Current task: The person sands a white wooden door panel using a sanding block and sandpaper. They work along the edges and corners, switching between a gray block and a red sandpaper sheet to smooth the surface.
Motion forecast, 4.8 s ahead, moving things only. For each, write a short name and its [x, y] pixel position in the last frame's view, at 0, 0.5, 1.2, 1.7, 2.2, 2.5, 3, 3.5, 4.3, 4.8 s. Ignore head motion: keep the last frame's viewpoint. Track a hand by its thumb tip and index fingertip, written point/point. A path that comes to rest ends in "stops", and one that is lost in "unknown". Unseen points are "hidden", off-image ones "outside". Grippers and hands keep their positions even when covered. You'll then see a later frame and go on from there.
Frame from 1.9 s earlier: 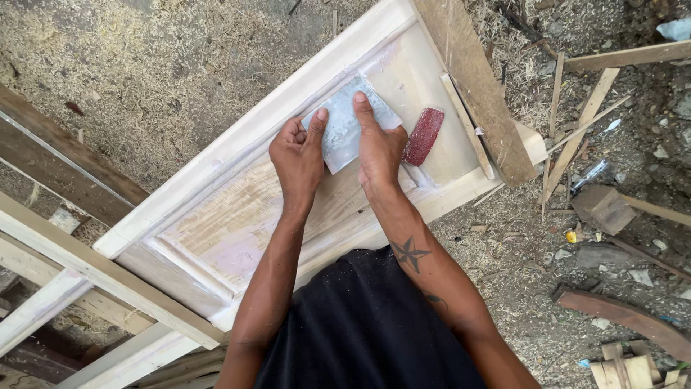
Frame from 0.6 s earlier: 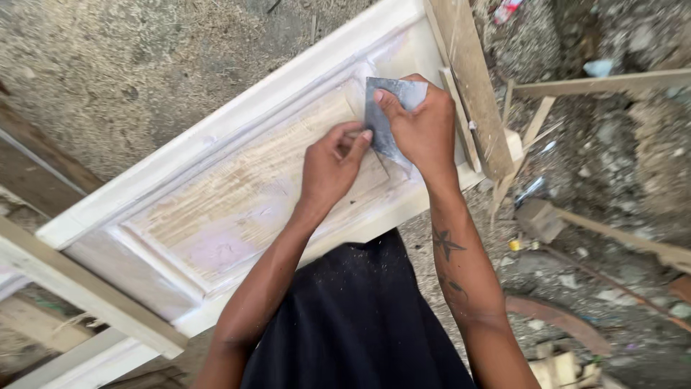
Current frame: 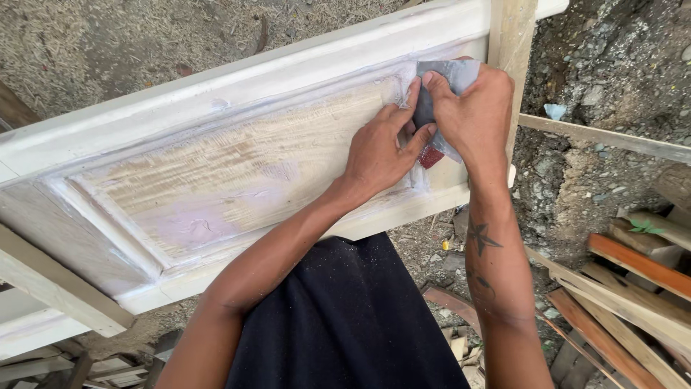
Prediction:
gray metal scraper blade: [441, 103] [439, 83] [458, 84] [466, 94] [442, 72] [433, 65] [434, 67] [436, 68] [427, 77] [429, 60]
left hand: [433, 133]/[416, 81] [429, 131]/[425, 98] [416, 129]/[419, 81] [349, 99]/[350, 96] [432, 105]/[428, 63] [455, 125]/[427, 65] [452, 135]/[441, 81] [449, 136]/[440, 81] [445, 132]/[452, 99] [449, 130]/[450, 86]
right hand: [431, 74]/[438, 79] [429, 66]/[435, 70] [433, 65]/[437, 57] [446, 90]/[446, 83] [440, 71]/[434, 65] [435, 61]/[426, 57] [436, 60]/[436, 59] [436, 58]/[432, 63] [433, 74]/[431, 74] [428, 51]/[425, 54]

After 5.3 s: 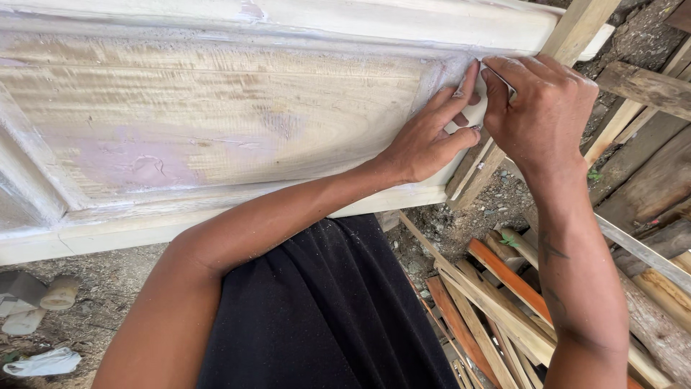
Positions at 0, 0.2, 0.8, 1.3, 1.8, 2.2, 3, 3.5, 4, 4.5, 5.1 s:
gray metal scraper blade: [499, 78] [496, 76] [497, 68] [482, 70] [511, 74] [498, 104] [490, 104] [491, 105] [488, 105] [488, 100] [494, 95]
left hand: [476, 138]/[473, 63] [475, 142]/[473, 64] [475, 147]/[481, 88] [467, 143]/[470, 108] [441, 131]/[454, 87] [458, 138]/[467, 92] [454, 134]/[461, 85] [455, 131]/[463, 82] [456, 131]/[465, 80] [455, 133]/[463, 80] [446, 126]/[462, 78]
right hand: [498, 75]/[491, 70] [494, 70]/[489, 63] [503, 56]/[492, 57] [500, 63]/[492, 68] [498, 68]/[493, 56] [496, 71]/[498, 67] [486, 69]/[490, 64] [488, 73]/[491, 69] [489, 72]/[493, 65] [487, 68]/[491, 61] [481, 68]/[488, 56]

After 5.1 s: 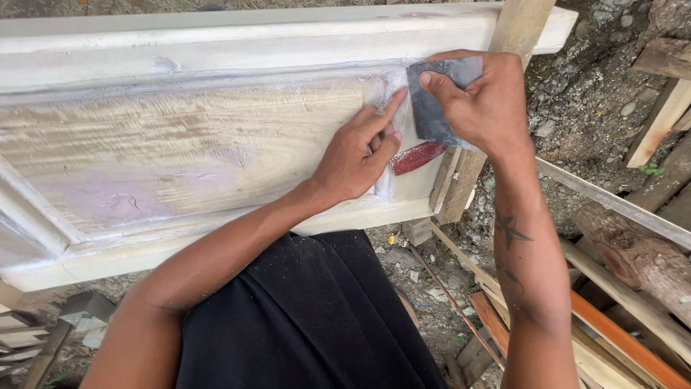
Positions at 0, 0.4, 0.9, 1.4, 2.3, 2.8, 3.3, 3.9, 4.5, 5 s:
gray metal scraper blade: [443, 102] [428, 91] [436, 131] [377, 122] [370, 114] [373, 122] [365, 111] [368, 110] [365, 111] [362, 110]
left hand: [399, 139]/[407, 89] [377, 146]/[383, 149] [386, 131]/[386, 129] [363, 112]/[360, 116] [354, 91]/[353, 96] [351, 104]/[341, 119] [355, 91]/[336, 112] [357, 91]/[334, 113] [356, 86]/[334, 108] [345, 93]/[328, 114]
right hand: [423, 76]/[429, 63] [412, 86]/[403, 69] [433, 95]/[438, 91] [405, 100]/[396, 89] [394, 87]/[392, 83] [397, 105]/[400, 95] [393, 87]/[390, 82] [392, 85]/[375, 92] [396, 85]/[387, 83] [388, 93]/[379, 87]

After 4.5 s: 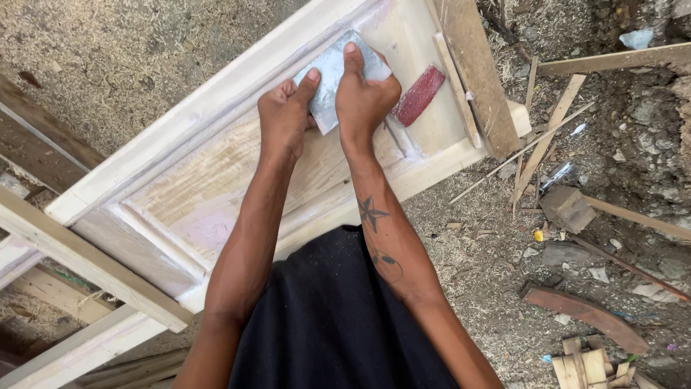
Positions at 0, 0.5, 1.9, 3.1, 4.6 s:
gray metal scraper blade: [339, 80] [341, 82] [349, 95] [342, 93] [340, 83]
folded red sandpaper: [419, 95] [419, 95] [419, 95] [419, 95] [418, 76]
left hand: [316, 62]/[311, 91] [315, 74]/[315, 100] [326, 73]/[313, 105] [319, 75]/[306, 107] [314, 66]/[305, 95]
right hand: [351, 43]/[351, 48] [353, 55]/[352, 57] [363, 80]/[368, 71] [356, 75]/[364, 67] [355, 63]/[362, 54]

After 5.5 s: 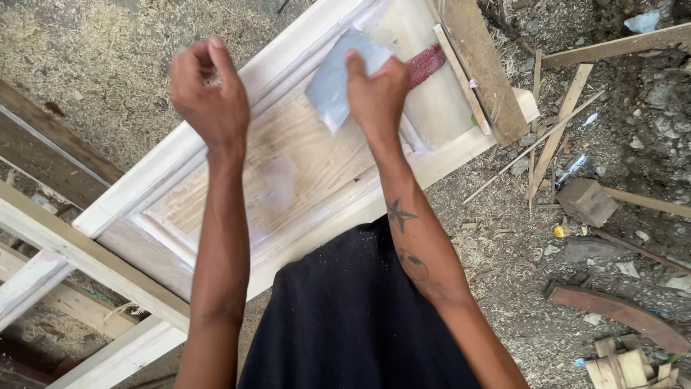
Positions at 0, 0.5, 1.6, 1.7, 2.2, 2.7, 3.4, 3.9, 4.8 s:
gray metal scraper blade: [345, 80] [324, 116] [332, 72] [327, 61] [333, 74] [329, 70] [327, 59] [328, 56] [332, 53]
left hand: [214, 39]/[222, 58] [212, 37]/[219, 57] [319, 140]/[301, 80] [330, 132]/[314, 79] [298, 131]/[311, 90] [291, 146]/[297, 122] [314, 93]/[312, 63] [312, 93]/[310, 64] [306, 87]/[312, 58]
right hand: [349, 52]/[353, 64] [321, 91]/[327, 90] [328, 64]/[327, 65] [325, 52]/[343, 28] [321, 63]/[324, 55] [326, 44]/[347, 30] [311, 55]/[348, 41] [315, 54]/[350, 31] [318, 48]/[306, 60]

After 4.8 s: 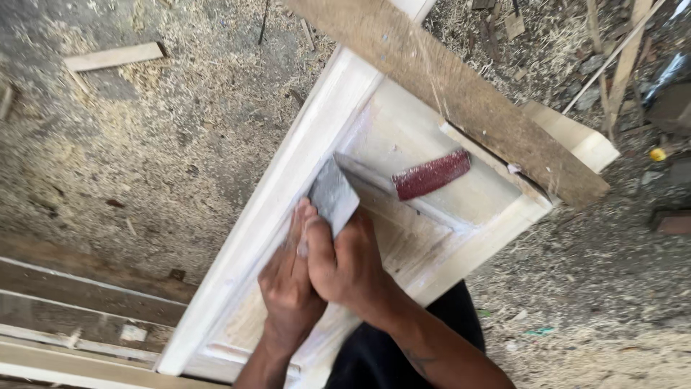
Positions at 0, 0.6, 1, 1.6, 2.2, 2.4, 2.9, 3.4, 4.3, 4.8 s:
gray metal scraper blade: [330, 199] [424, 203] [469, 176] [324, 161] [326, 150] [325, 158] [321, 164] [320, 161] [318, 164] [317, 168]
left hand: [315, 241]/[312, 213] [407, 313]/[381, 264] [373, 195]/[321, 185] [372, 185]/[327, 189] [348, 136]/[338, 94] [345, 143]/[334, 111] [345, 143]/[334, 114] [345, 142]/[334, 109] [345, 145]/[335, 117] [341, 153]/[327, 123]
right hand: [314, 217]/[306, 224] [429, 215]/[416, 190] [482, 175]/[443, 147] [329, 169]/[326, 156] [325, 191]/[312, 184] [330, 191]/[311, 185] [327, 198]/[312, 193] [325, 196]/[312, 192] [324, 199]/[314, 188] [323, 202]/[317, 188]

